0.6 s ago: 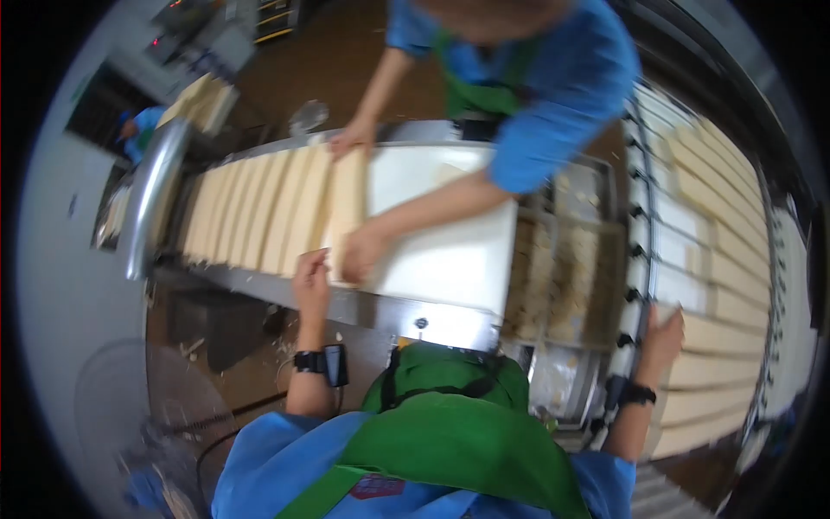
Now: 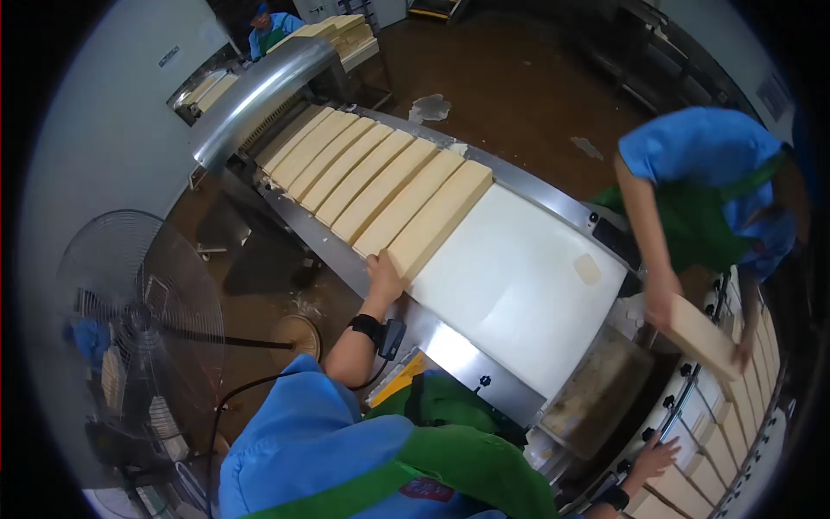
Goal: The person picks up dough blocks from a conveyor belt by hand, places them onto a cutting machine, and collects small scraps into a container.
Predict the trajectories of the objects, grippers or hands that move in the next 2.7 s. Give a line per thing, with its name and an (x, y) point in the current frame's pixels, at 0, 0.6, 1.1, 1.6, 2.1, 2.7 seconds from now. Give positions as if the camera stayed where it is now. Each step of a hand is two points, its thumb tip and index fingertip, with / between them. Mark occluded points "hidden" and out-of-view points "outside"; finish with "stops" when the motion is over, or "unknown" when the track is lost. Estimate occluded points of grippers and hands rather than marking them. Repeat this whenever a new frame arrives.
long pale dough block: (441, 221) (442, 217) (493, 252) (630, 375) (684, 446) (697, 461)
left hand: (408, 280)/(381, 250) (423, 287)/(395, 247) (443, 307)/(439, 263) (562, 361)/(585, 329) (667, 434)/(686, 421) (651, 409)/(667, 401)
right hand: (655, 428)/(672, 434) (464, 188)/(487, 172) (528, 220)/(559, 221) (665, 378)/(676, 399) (693, 457)/(693, 463) (674, 437)/(681, 429)

